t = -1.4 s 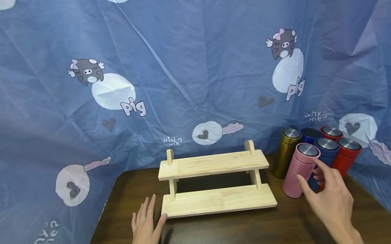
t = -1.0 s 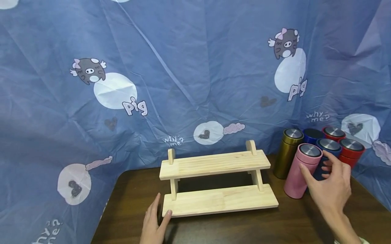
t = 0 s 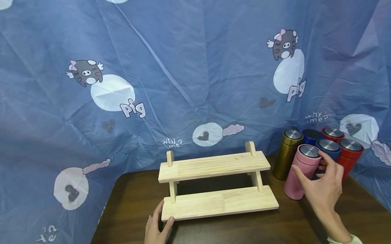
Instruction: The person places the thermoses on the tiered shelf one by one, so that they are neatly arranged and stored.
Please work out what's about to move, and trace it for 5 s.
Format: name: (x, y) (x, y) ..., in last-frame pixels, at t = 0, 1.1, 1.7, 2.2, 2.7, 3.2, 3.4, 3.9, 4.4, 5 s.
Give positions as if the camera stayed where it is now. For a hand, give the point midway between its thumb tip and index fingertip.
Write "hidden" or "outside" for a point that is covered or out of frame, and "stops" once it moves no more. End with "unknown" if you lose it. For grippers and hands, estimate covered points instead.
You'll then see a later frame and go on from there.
pink thermos: (301, 173) (298, 174) (298, 173) (301, 165) (271, 153) (240, 150) (232, 148) (209, 146) (193, 145) (183, 144)
right hand: (300, 157) (299, 158) (298, 157) (303, 149) (275, 136) (241, 132) (232, 129) (208, 127) (191, 125) (182, 125)

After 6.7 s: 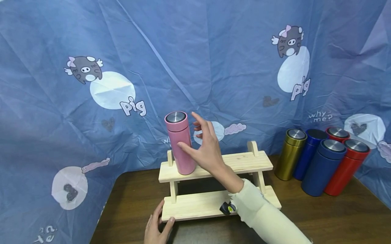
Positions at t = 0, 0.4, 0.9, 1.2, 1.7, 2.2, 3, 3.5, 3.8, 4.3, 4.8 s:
right hand: (184, 128) (195, 135) (215, 148) (227, 154) (245, 160) (266, 160) (298, 150) (309, 147) (318, 144) (327, 143) (326, 146)

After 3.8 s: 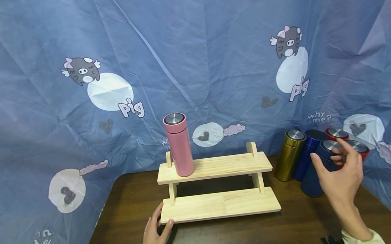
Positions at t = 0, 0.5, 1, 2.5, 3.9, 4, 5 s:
navy blue thermos with silver top: (321, 169) (321, 169) (321, 169) (320, 170) (318, 170) (318, 169) (313, 166)
right hand: (317, 145) (326, 144) (326, 146) (320, 151) (319, 149) (319, 149) (316, 142)

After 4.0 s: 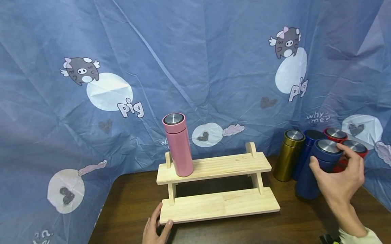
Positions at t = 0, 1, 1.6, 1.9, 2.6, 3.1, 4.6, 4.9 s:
navy blue thermos with silver top: (316, 169) (312, 166) (291, 160) (275, 156) (249, 155) (235, 150) (213, 140) (212, 141)
right hand: (318, 150) (315, 142) (296, 137) (278, 131) (248, 129) (233, 125) (210, 119) (209, 119)

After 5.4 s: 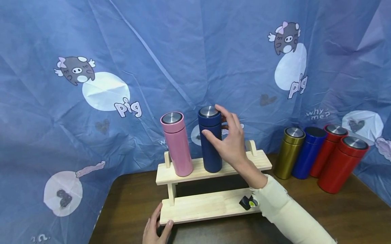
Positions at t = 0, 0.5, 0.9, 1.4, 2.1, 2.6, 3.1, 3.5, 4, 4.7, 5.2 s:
right hand: (207, 119) (222, 124) (237, 135) (251, 148) (279, 151) (300, 148) (317, 144) (331, 141) (346, 141) (347, 144) (342, 145)

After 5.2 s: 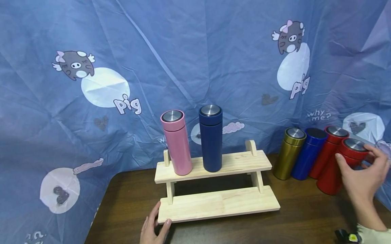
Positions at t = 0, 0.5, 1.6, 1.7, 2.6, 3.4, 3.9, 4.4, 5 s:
large red thermos: (341, 167) (341, 166) (341, 164) (340, 164) (332, 163) (296, 150) (274, 145) (261, 140) (249, 136)
right hand: (342, 147) (342, 147) (344, 146) (345, 145) (337, 143) (298, 128) (275, 122) (261, 119) (248, 116)

